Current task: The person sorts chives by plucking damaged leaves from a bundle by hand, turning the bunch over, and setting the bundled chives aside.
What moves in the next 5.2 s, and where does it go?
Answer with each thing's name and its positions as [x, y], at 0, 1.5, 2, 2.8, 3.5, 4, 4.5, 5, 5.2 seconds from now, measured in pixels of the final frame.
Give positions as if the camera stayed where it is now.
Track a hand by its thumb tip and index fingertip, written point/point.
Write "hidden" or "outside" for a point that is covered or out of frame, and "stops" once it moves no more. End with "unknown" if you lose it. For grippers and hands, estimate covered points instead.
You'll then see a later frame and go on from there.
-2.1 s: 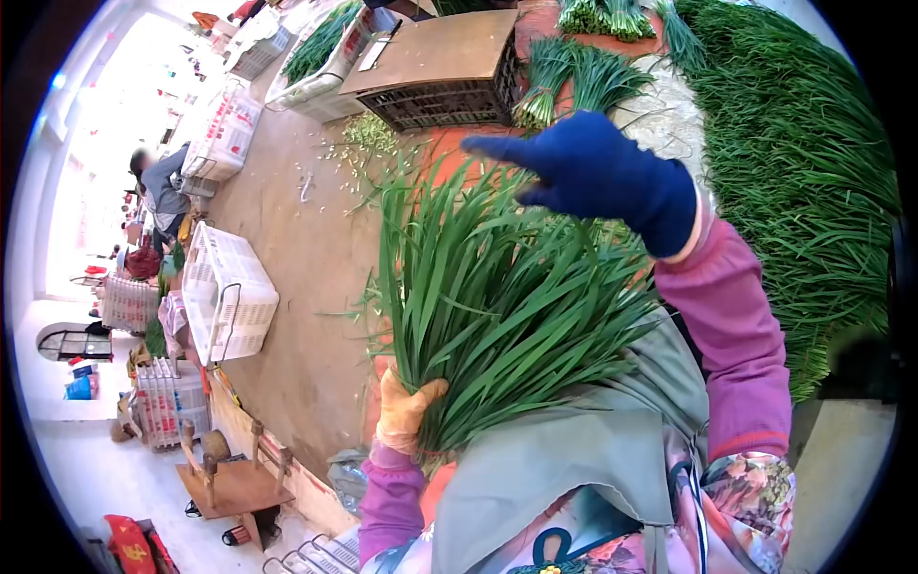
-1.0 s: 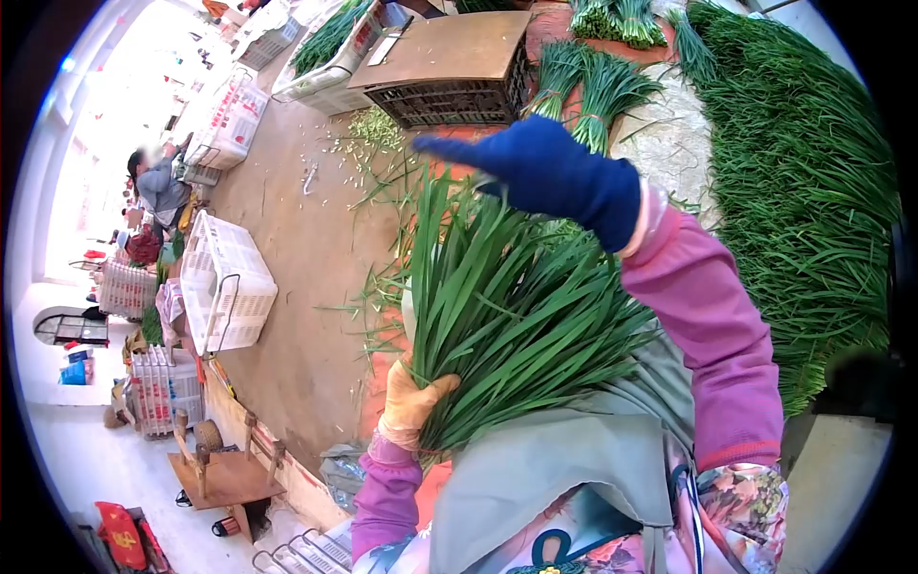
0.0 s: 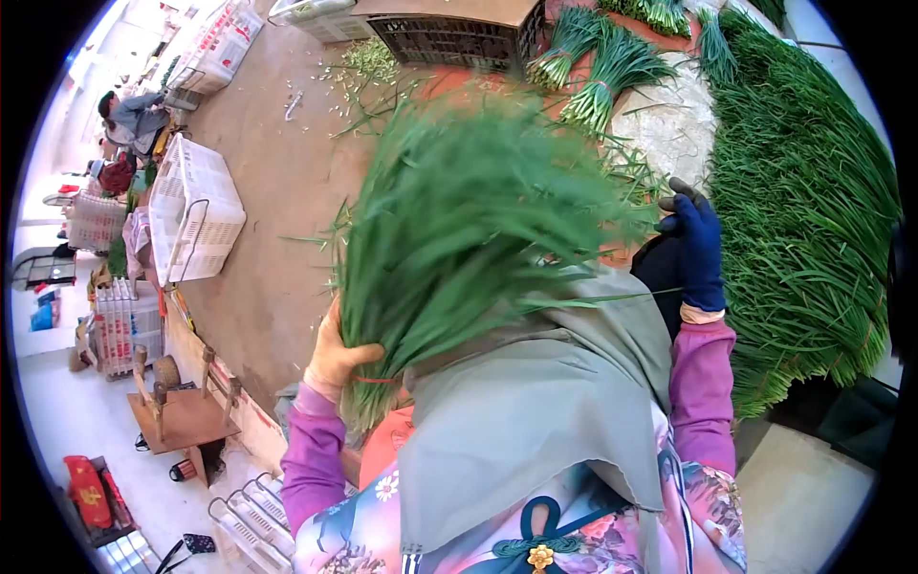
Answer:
bundle of green chives tied with a red band: [445, 251] [426, 231] [426, 230] [428, 229] [434, 229] [433, 229] [438, 227] [446, 224] [446, 223]
single yellowish chive leaf: hidden hidden hidden [557, 213] [489, 303] [524, 332] hidden hidden hidden
left hand: [382, 351]/[366, 285] [386, 266]/[384, 243] [386, 269]/[383, 245] [414, 327]/[357, 260] [436, 306]/[363, 254] [422, 299]/[353, 256] [422, 302]/[360, 252] [427, 313]/[361, 251] [426, 315]/[363, 251]
right hand: [680, 199]/[671, 185] [600, 142]/[607, 94] [589, 99]/[572, 106] [632, 193]/[617, 211] [520, 323]/[534, 314] [602, 366]/[612, 354] [582, 247]/[583, 224] [576, 120]/[555, 133] [564, 115]/[552, 98]

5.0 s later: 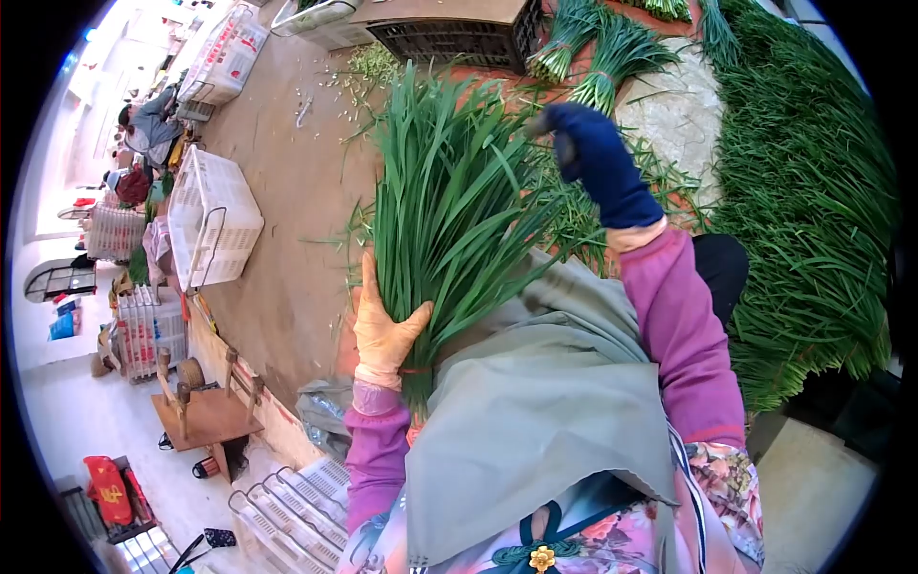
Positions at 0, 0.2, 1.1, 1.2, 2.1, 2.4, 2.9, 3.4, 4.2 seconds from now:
bundle of green chives tied with a red band: [442, 222] [443, 222] [450, 215] [451, 215] [448, 215] [455, 214] [461, 215] [460, 235] [461, 247]
left hand: [428, 308]/[363, 252] [427, 310]/[365, 252] [435, 313]/[365, 253] [435, 311]/[363, 251] [433, 314]/[367, 255] [439, 313]/[370, 249] [443, 320]/[376, 249] [453, 317]/[387, 244] [416, 262]/[412, 245]
right hand: [555, 114]/[537, 129] [545, 110]/[534, 94] [579, 65]/[558, 84] [575, 62]/[557, 82] [634, 121]/[628, 108] [535, 193]/[557, 179] [521, 78]/[509, 46] [490, 219]/[449, 162] [529, 303]/[488, 285]

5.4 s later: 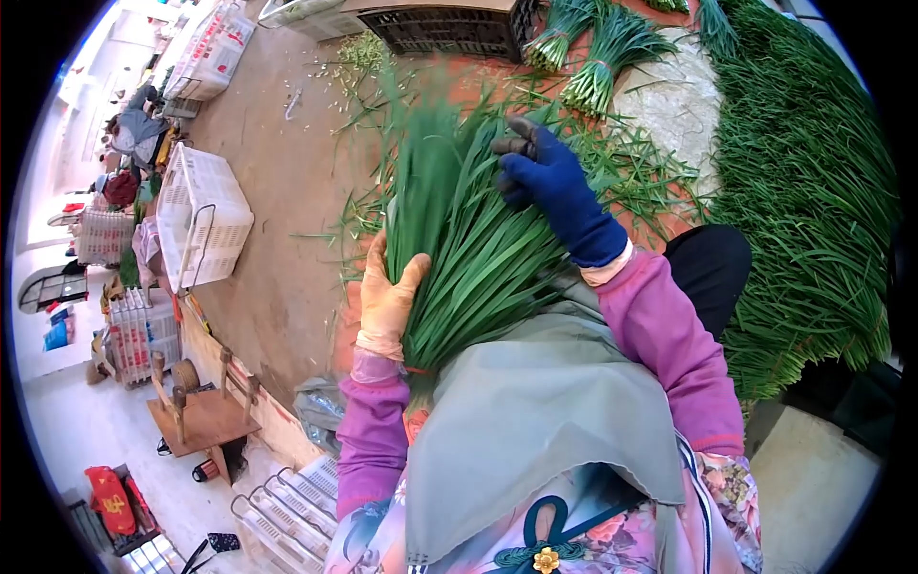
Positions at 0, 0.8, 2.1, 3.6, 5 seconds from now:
left hand: [426, 262]/[397, 232] [414, 255]/[405, 234] [426, 261]/[409, 236] [402, 297]/[398, 271] [405, 296]/[403, 270]
right hand: [509, 157]/[511, 121] [493, 164]/[480, 154] [479, 215]/[475, 181] [644, 160]/[631, 154] [644, 144]/[627, 127]

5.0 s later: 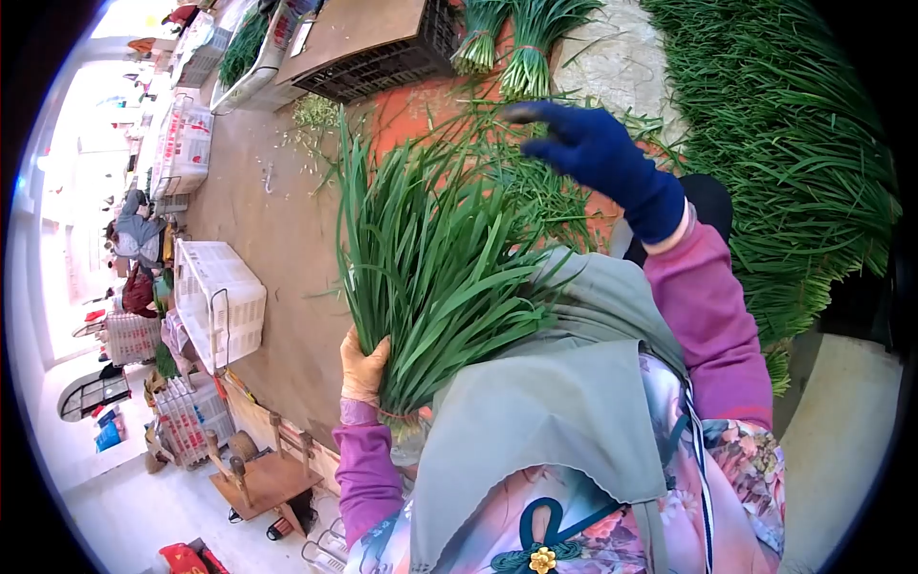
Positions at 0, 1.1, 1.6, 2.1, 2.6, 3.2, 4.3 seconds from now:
bundle of green chives tied with a red band: [427, 280] [396, 285] [393, 300] [415, 282] [370, 274] [393, 263] [383, 265]
left hand: [387, 339]/[381, 316] [353, 311]/[354, 300] [375, 321]/[371, 306] [400, 374]/[334, 340] [362, 392]/[351, 330] [374, 323]/[352, 292] [383, 345]/[368, 322]
right hand: [535, 133]/[517, 122] [490, 355]/[463, 337] [398, 311]/[354, 269] [487, 243]/[458, 202] [571, 205]/[567, 160] [522, 279]/[507, 254] [435, 334]/[409, 330]

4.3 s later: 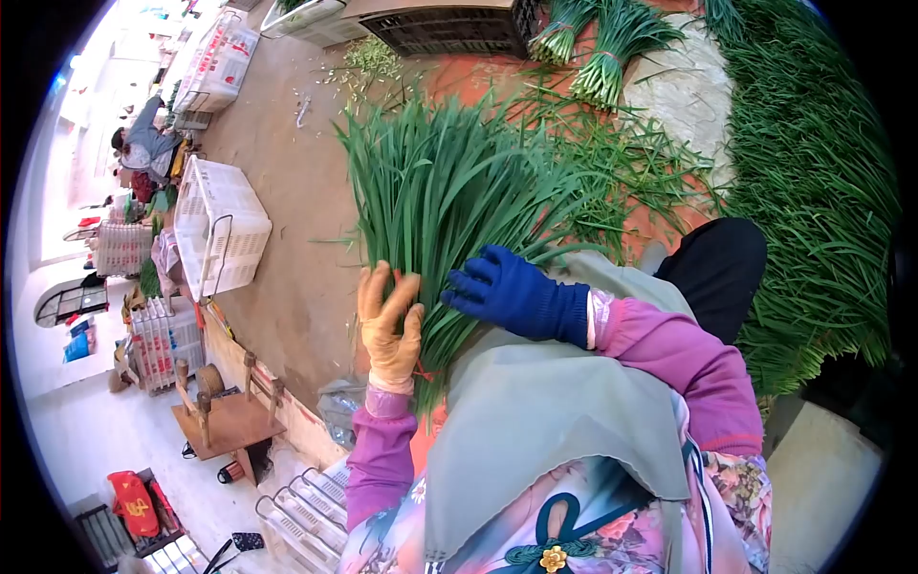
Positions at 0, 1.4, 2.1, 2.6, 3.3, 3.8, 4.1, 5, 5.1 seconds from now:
bundle of green chives tied with a red band: [442, 222] [445, 235] [444, 231] [444, 226] [444, 233] [444, 222] [450, 225] [458, 217] [463, 214]
left hand: [418, 309]/[413, 280] [449, 307]/[426, 270] [456, 304]/[430, 267] [454, 306]/[430, 268] [445, 316]/[420, 276] [445, 312]/[423, 273] [458, 308]/[436, 267] [467, 305]/[449, 260] [468, 304]/[449, 259]
right hand: [480, 309]/[453, 298] [512, 224]/[523, 194] [491, 231]/[491, 201] [485, 224]/[486, 226] [505, 233]/[506, 206] [478, 230]/[489, 229] [495, 268]/[500, 265] [466, 287]/[457, 277] [467, 288]/[464, 279]

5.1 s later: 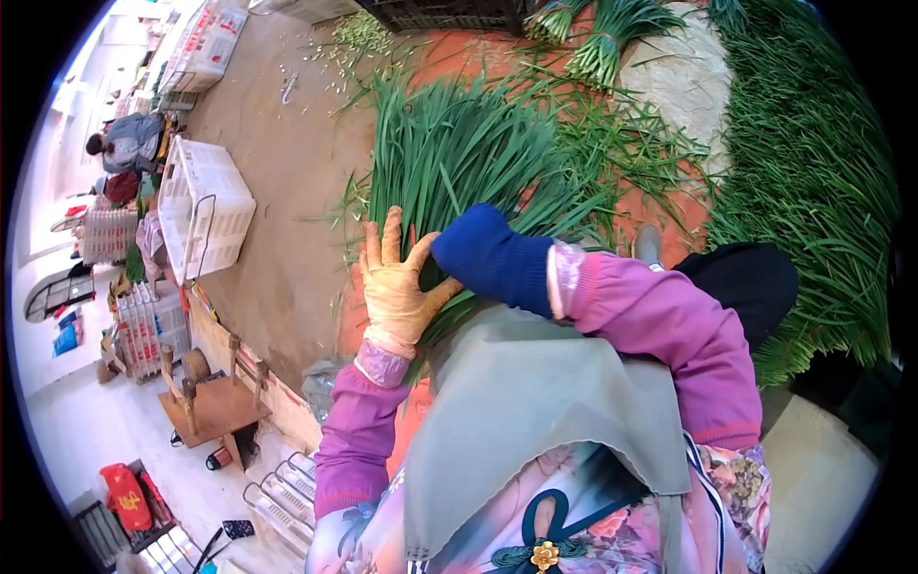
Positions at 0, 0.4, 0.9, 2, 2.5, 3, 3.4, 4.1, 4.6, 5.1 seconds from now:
bundle of green chives tied with a red band: [452, 189] [444, 204] [453, 213] [446, 214] [451, 211] [451, 211] [451, 206] [457, 210] stops
left hand: [455, 283]/[437, 236] [443, 286]/[428, 242] [435, 302]/[410, 256] [431, 326]/[401, 280] stops
right hand: [455, 267]/[452, 257] [475, 166]/[471, 173] [558, 194]/[557, 159] [557, 155]/[540, 123] [601, 93]/[585, 84] [574, 189]/[557, 155] [624, 127]/[613, 113] [589, 93]/[580, 78] [634, 68]/[614, 73] [558, 98]/[541, 102]

